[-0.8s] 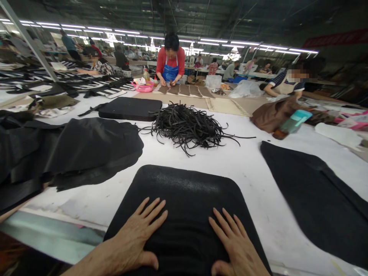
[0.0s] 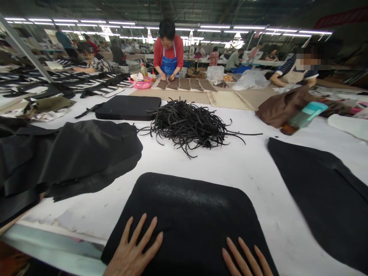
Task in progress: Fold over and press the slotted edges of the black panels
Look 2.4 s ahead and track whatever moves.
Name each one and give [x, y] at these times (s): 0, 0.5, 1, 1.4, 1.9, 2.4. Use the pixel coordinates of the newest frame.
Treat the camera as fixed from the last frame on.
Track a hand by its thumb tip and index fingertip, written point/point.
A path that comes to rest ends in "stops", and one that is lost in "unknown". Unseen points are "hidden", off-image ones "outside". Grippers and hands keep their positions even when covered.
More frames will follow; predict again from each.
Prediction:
black slotted fabric panel: [189, 234] [190, 216] [184, 222] [184, 220] [184, 217] [189, 219]
left hand: [135, 247]/[162, 236] [152, 211]/[160, 207] [177, 174]/[177, 179] [179, 177]/[175, 180] [179, 169]/[176, 173] [177, 169]/[173, 172]

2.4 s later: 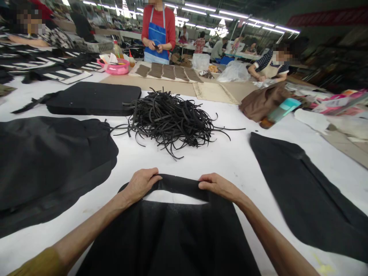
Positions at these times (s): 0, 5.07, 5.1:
black slotted fabric panel: [175, 238] [113, 251] [114, 252]
left hand: [161, 176]/[156, 180] [113, 191]/[131, 191] [113, 191]/[131, 191]

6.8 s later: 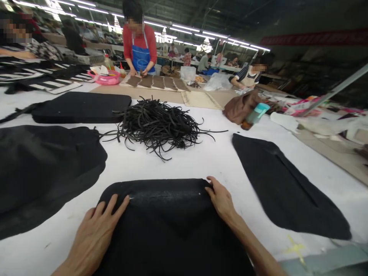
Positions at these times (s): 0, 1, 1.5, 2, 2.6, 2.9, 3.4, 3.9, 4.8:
black slotted fabric panel: [170, 234] [170, 230] [165, 216] [162, 231] stops
thin black strip: hidden hidden hidden [156, 154] [156, 174] [160, 169] [158, 169] [159, 172] [164, 201]
left hand: [103, 218]/[128, 198] [98, 218]/[126, 198] [90, 220]/[121, 194] [128, 181]/[140, 182] [146, 172]/[149, 175] [137, 165]/[140, 170] [132, 164]/[128, 171] [131, 175]/[129, 178] [129, 202]/[121, 214]
right hand: [209, 187]/[207, 178] [202, 189]/[204, 192] [206, 187]/[205, 190] [161, 159]/[159, 158] [169, 176]/[165, 180] [181, 171]/[179, 173] [180, 167]/[188, 173] [187, 174]/[189, 178] [203, 196]/[205, 204]

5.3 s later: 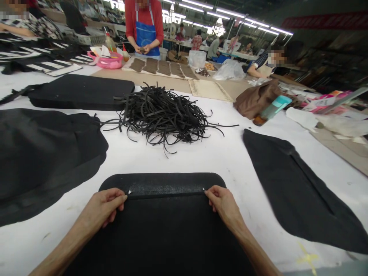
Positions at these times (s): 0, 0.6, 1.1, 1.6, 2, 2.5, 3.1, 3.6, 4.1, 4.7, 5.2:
left hand: [130, 195]/[124, 204] [125, 197]/[124, 202] [125, 197]/[124, 201] [125, 196]/[124, 201] [126, 196]/[124, 201] [127, 203]/[138, 198] [124, 212]/[150, 196] [122, 216]/[143, 194] [153, 209]/[167, 196] [94, 219]/[119, 198] [139, 177]/[148, 180]
right hand: [207, 192]/[208, 200] [205, 193]/[209, 200] [205, 193]/[209, 200] [204, 193]/[208, 201] [204, 192]/[209, 200] [205, 192]/[209, 199] [207, 192]/[210, 197] [205, 198]/[199, 192] [178, 207]/[169, 195] [216, 207]/[204, 196] [169, 159]/[168, 162]

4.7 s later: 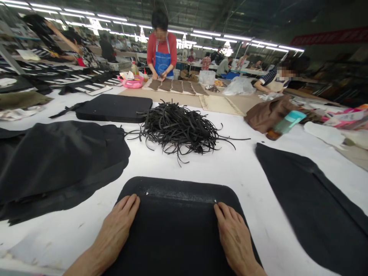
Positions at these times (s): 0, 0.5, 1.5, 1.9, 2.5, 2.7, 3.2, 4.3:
thin black strip: hidden [179, 161] [190, 187] [186, 193] [185, 195] [184, 195] [183, 196] [189, 195]
left hand: [119, 215]/[139, 200] [159, 180]/[166, 185] [155, 176]/[156, 180] [149, 187]/[146, 190] [143, 192]/[145, 193] [143, 193]/[145, 193] [144, 190]/[145, 188] [138, 204]/[160, 192]
right hand: [229, 220]/[217, 208] [183, 168]/[182, 171] [223, 194]/[225, 201] [218, 195]/[223, 206] [217, 196]/[225, 208] [217, 197]/[224, 207] [219, 196]/[222, 203] [219, 196]/[221, 201]

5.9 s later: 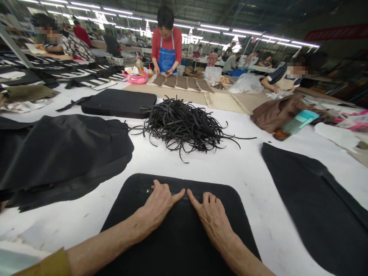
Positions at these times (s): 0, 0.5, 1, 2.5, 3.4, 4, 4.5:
left hand: [163, 201]/[184, 189] [132, 199]/[148, 187] [144, 198]/[159, 186] [179, 228]/[188, 216] [197, 204]/[205, 205] [199, 205]/[204, 207] [177, 199]/[179, 203]
right hand: [209, 207]/[191, 191] [232, 208]/[218, 195] [221, 202]/[209, 193] [203, 176]/[200, 179] [221, 192]/[212, 179] [225, 189]/[218, 177] [216, 204]/[213, 210]

